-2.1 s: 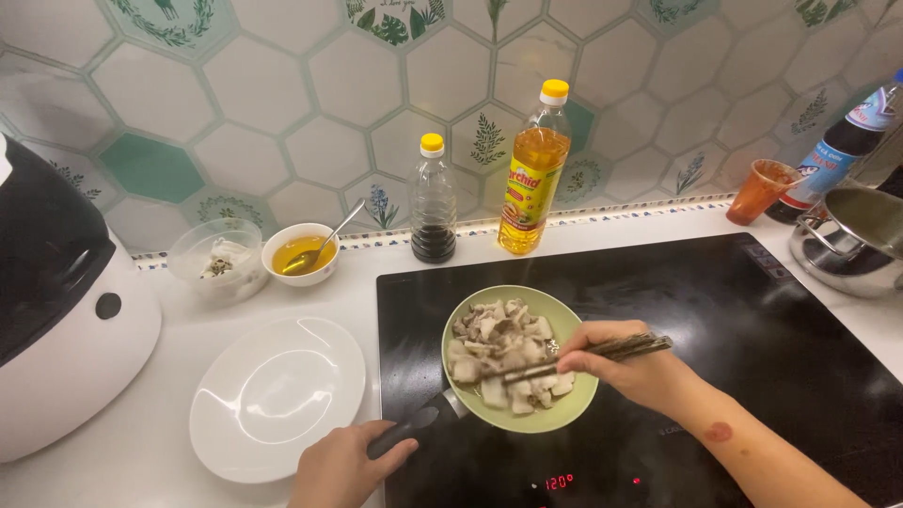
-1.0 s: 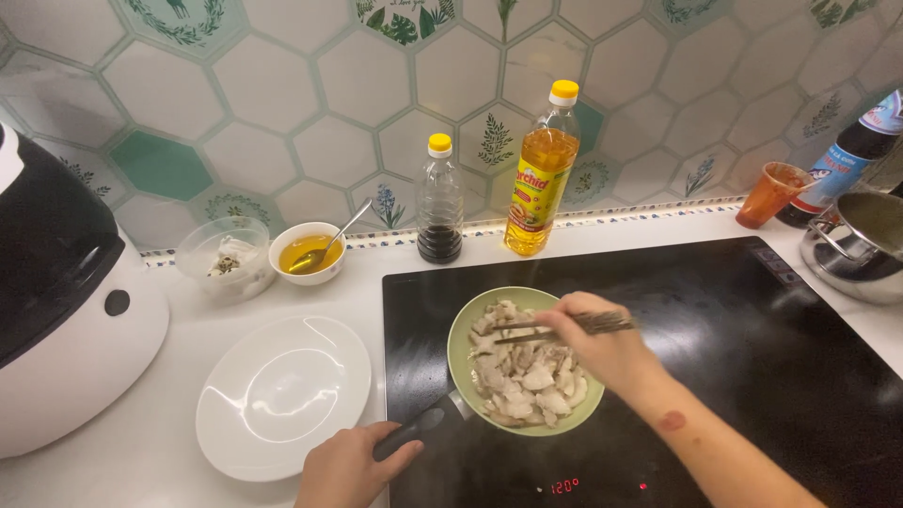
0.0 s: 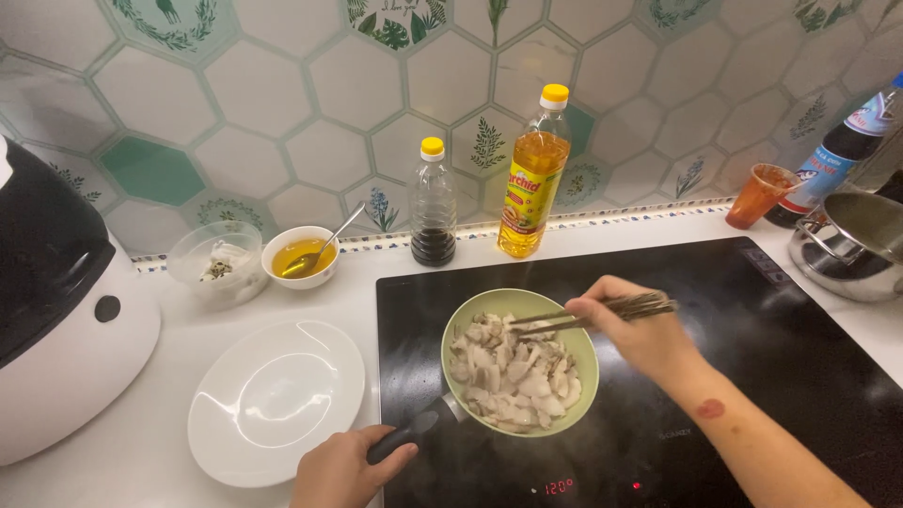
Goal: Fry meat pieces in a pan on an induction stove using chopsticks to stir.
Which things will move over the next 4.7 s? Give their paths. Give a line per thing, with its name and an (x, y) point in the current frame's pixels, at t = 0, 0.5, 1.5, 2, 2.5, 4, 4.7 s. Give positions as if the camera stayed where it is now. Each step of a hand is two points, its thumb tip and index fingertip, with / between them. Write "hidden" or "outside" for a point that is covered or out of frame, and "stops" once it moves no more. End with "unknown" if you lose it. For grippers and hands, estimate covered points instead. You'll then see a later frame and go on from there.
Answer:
dark wooden chopsticks: (593, 316) (601, 335) (582, 372) (618, 320) (590, 355) (586, 318) (592, 314)
right hand: (575, 306)/(577, 311) (580, 323)/(579, 335) (571, 364)/(571, 367) (600, 312)/(605, 320) (581, 356)/(579, 358) (572, 307)/(572, 313) (579, 286)/(571, 309)

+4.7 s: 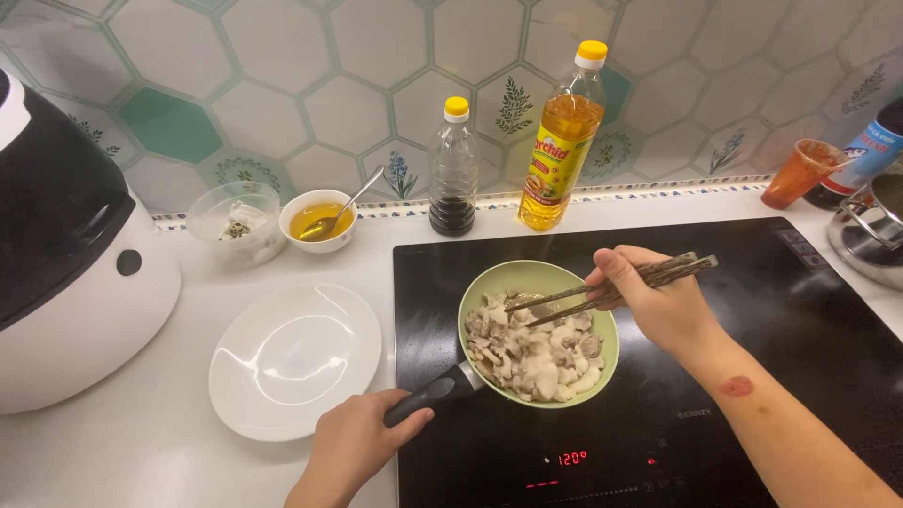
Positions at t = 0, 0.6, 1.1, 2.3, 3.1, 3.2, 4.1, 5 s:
dark wooden chopsticks: (614, 288) (623, 278) (579, 335) (650, 287) (673, 303) (678, 298) (679, 301) (631, 305)
sliced meat pieces: (533, 349) (536, 341) (531, 347) (535, 329) (536, 337) stops
left hand: (427, 417)/(409, 410) (429, 417)/(411, 408) (428, 417)/(409, 416) (424, 416)/(408, 408) (494, 444)/(491, 423) (543, 487)/(554, 460) (546, 467)/(539, 457) (414, 392)/(401, 378)
right hand: (602, 259)/(592, 283) (610, 260)/(603, 269) (572, 318)/(568, 330) (631, 286)/(629, 285) (655, 285)/(650, 295) (665, 279)/(659, 293) (673, 279)/(663, 289) (614, 291)/(614, 300)

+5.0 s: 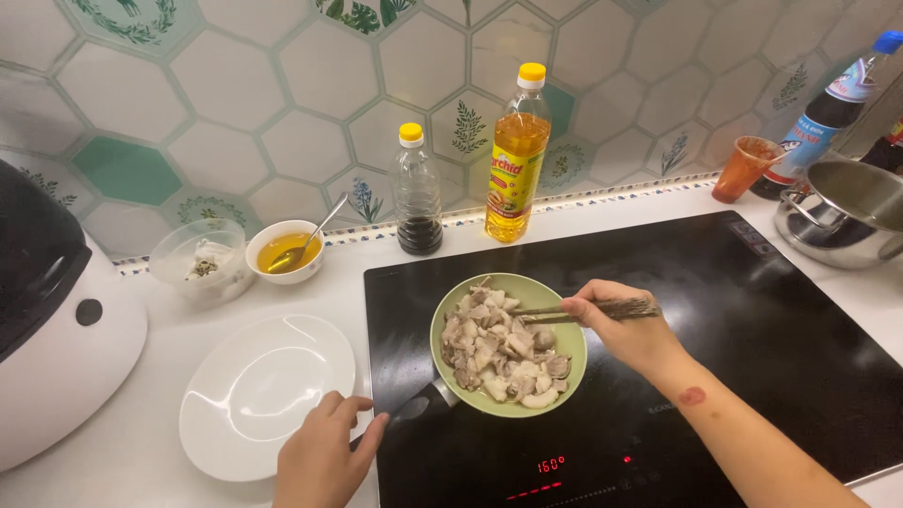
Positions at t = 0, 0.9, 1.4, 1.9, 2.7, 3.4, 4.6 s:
dark wooden chopsticks: (586, 312) (563, 285) (524, 323) (557, 308) (581, 301) (602, 292) (570, 307)
left hand: (382, 417)/(369, 404) (397, 427)/(369, 429) stops
right hand: (568, 300)/(570, 308) (550, 276)/(549, 284) (510, 312)/(509, 319) (546, 290)/(545, 300) (567, 293)/(567, 300) (583, 285)/(580, 292) (554, 294)/(557, 305)

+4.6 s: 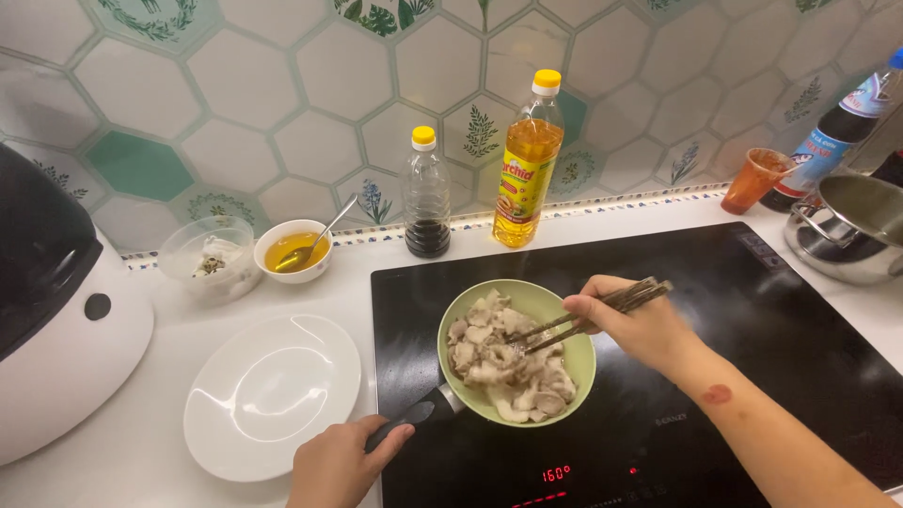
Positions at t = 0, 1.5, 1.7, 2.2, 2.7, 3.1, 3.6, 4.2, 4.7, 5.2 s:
dark wooden chopsticks: (590, 315) (605, 305) (597, 319) (593, 302) (600, 319) (603, 302) (612, 338) (612, 326) (622, 328) (591, 330)
left hand: (409, 431)/(386, 435) (410, 432)/(388, 440) (410, 432)/(388, 439) (412, 433)/(389, 438) (411, 432)/(388, 441) (410, 434)/(391, 441) (410, 433)/(388, 441) (452, 454)/(452, 434) outside (411, 440)/(397, 405)
right hand: (574, 302)/(576, 313) (590, 299)/(588, 304) (580, 309)/(576, 321) (572, 301)/(570, 300) (583, 303)/(581, 317) (583, 298)/(581, 305) (596, 321)/(595, 333) (596, 313)/(594, 317) (607, 309)/(600, 322) (573, 334)/(573, 333)

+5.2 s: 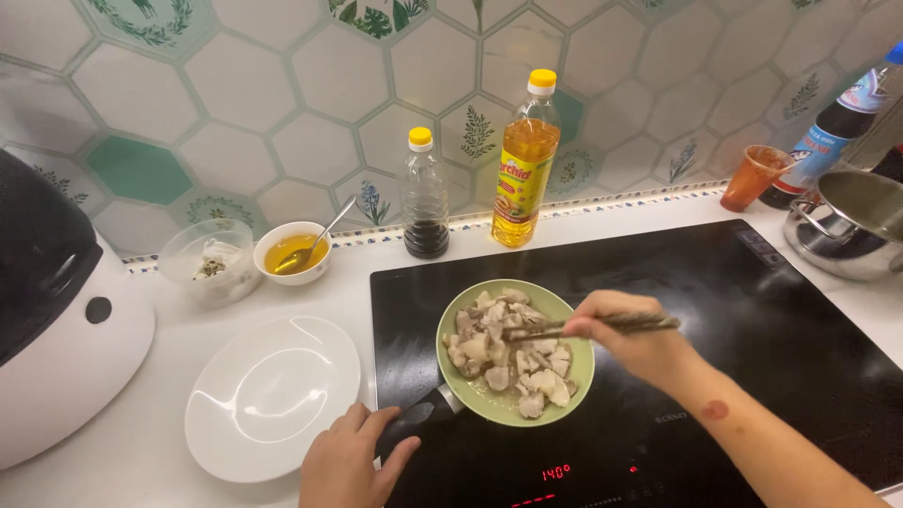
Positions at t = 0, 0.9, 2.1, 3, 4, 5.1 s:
dark wooden chopsticks: (590, 329) (573, 311) (574, 312) (579, 312) (594, 324) (546, 351)
left hand: (412, 440)/(398, 405) (415, 446)/(398, 426) stops
right hand: (572, 333)/(572, 332) (557, 302)/(553, 305) (555, 303)/(563, 313) (563, 304)/(565, 311) (579, 308)/(575, 322) (528, 341)/(530, 350)

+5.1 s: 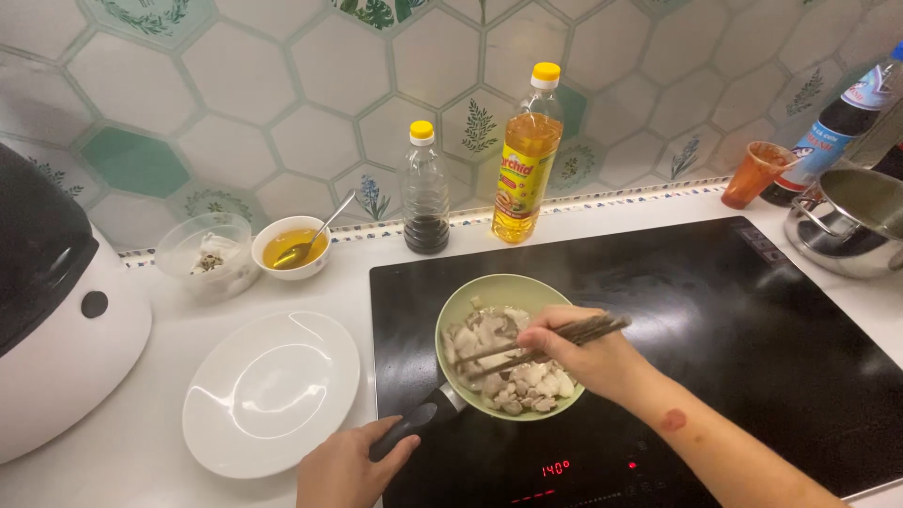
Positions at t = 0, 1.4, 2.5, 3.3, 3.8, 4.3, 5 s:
dark wooden chopsticks: (545, 347) (580, 335) (621, 324) (603, 319) (604, 305) (580, 325) (562, 288)
right hand: (527, 337)/(529, 346) (558, 314)/(563, 334) (608, 316)/(606, 324) (583, 316)/(582, 321) (590, 299)/(586, 302) (555, 309)/(558, 322) (544, 277)/(546, 285)

